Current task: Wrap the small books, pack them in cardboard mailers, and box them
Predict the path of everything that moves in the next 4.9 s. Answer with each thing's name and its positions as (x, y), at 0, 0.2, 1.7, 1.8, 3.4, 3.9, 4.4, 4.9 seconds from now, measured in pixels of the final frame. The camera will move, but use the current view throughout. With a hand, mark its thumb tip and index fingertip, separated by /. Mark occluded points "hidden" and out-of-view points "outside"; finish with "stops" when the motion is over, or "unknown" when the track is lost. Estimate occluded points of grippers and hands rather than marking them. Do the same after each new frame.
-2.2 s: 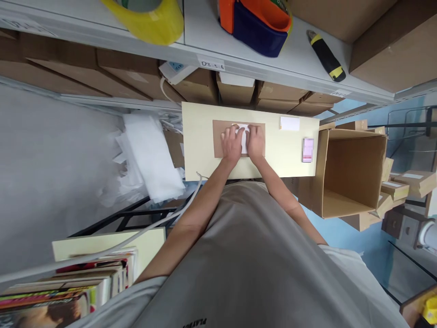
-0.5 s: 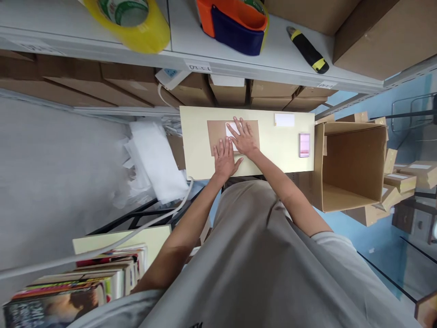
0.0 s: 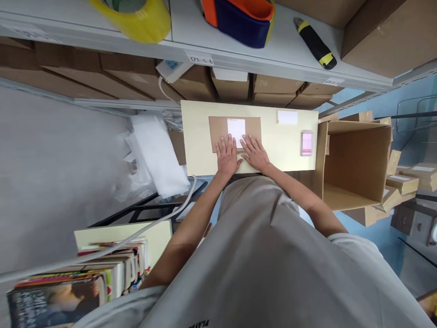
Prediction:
labeled cardboard mailer: (235, 134) (235, 134) (238, 132) (248, 137) (338, 168) (331, 156) (325, 147) (325, 147)
left hand: (245, 157)/(236, 139) (246, 163)/(240, 142) (227, 151)/(217, 141) (230, 148)/(224, 141) (342, 175)/(344, 169) (323, 171)/(325, 170) (324, 170)/(325, 168) (336, 170)/(335, 169)

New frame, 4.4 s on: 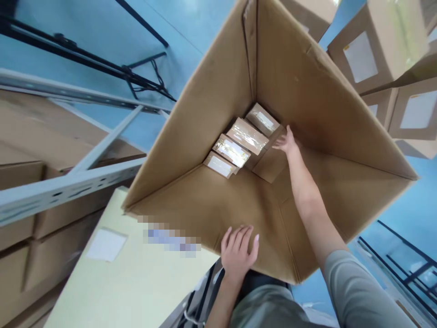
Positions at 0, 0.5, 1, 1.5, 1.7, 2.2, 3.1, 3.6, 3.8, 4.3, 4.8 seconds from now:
left hand: (254, 234)/(255, 229) (250, 268)/(253, 257) outside outside outside outside outside outside outside outside outside

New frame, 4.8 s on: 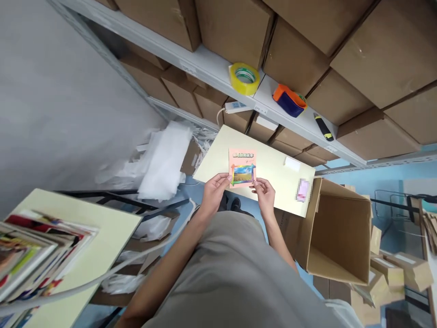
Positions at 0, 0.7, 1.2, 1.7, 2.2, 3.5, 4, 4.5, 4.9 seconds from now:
small pink book with landscape cover: (242, 168) (250, 157) (243, 152) (249, 160) (254, 165) (257, 155) (253, 157) (264, 158) (253, 156)
left hand: (232, 176)/(231, 176) (239, 156)/(240, 156) (232, 152)/(235, 153) (241, 161)/(240, 157) (247, 164)/(243, 163) (252, 160)/(251, 161) (246, 156)/(244, 159) (261, 167)/(259, 161) (241, 153)/(241, 157)
right hand: (255, 180)/(255, 179) (253, 158)/(253, 159) (249, 156)/(254, 154) (254, 161)/(250, 164) (263, 166)/(260, 165) (252, 159)/(254, 159) (259, 158)/(255, 162) (260, 154)/(255, 157) (264, 156)/(261, 159)

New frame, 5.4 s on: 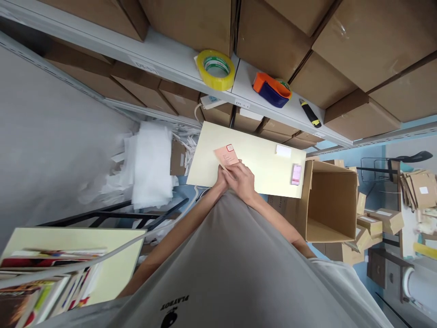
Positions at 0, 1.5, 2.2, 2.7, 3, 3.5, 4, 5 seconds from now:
small pink book with landscape cover: (227, 158) (242, 161) (254, 157) (245, 152) (233, 158) (224, 160) (220, 156) (212, 143)
left hand: (233, 156)/(235, 159) (229, 158)/(227, 158) (261, 174)/(267, 175) (238, 155)/(234, 149) (237, 156)/(245, 158) (227, 156)/(237, 155) (215, 158)/(214, 159) (217, 173)/(217, 167)
right hand: (223, 170)/(223, 168) (250, 162)/(248, 165) unknown

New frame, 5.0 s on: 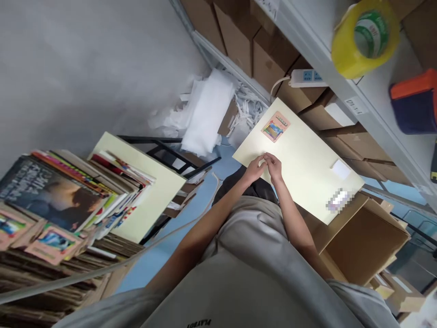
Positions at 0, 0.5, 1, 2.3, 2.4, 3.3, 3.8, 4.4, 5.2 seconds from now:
white foam sheet: hidden (222, 127) (225, 127) (212, 112) (213, 111) (247, 134) (249, 134) (288, 160) (294, 167)
white foam sheet: hidden hidden hidden (215, 120) (214, 118) (247, 138) (249, 138) (273, 150) (290, 165)
left hand: (266, 163)/(267, 155) (231, 153)/(234, 149) (228, 139)/(228, 138) (205, 122)/(204, 118) (200, 119)/(199, 114) (242, 144)/(244, 145) (244, 145)/(246, 147) (263, 152)/(258, 154) (265, 156)/(262, 153)
right hand: (265, 156)/(263, 154) (243, 150)/(243, 151) (225, 134)/(223, 130) (219, 126)/(231, 121) (221, 122)/(237, 118) (250, 138)/(248, 145) (254, 148)/(253, 154) (298, 180)/(291, 183) (312, 192)/(304, 193)

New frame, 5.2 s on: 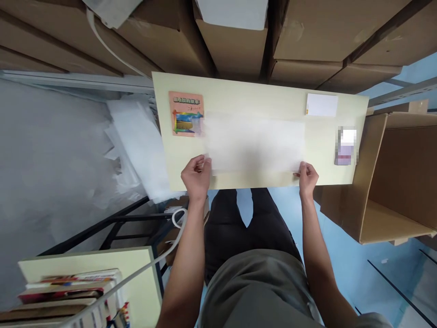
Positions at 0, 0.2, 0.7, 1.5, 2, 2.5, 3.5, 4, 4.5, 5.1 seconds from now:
white foam sheet: (255, 146) (254, 145) (250, 143) (250, 143) (249, 144) (247, 141) (266, 147) (247, 141) (268, 147) (258, 146)
white foam sheet: (253, 146) (252, 145) (249, 143) (249, 143) (247, 143) (218, 141) hidden hidden hidden hidden
left hand: (210, 158)/(206, 157) (206, 157)/(204, 157) (203, 157)/(196, 153) (200, 156)/(196, 157) (214, 156)/(209, 154) (178, 154)/(173, 162) unknown
right hand: (303, 160)/(298, 166) (303, 158)/(298, 164) (300, 161)/(300, 159) (292, 157)/(293, 155) (291, 155)/(296, 156) (295, 152)/(300, 155) (286, 154)/(297, 154) (250, 147)/(262, 129) (269, 156)/(282, 140) (270, 154)/(281, 139)

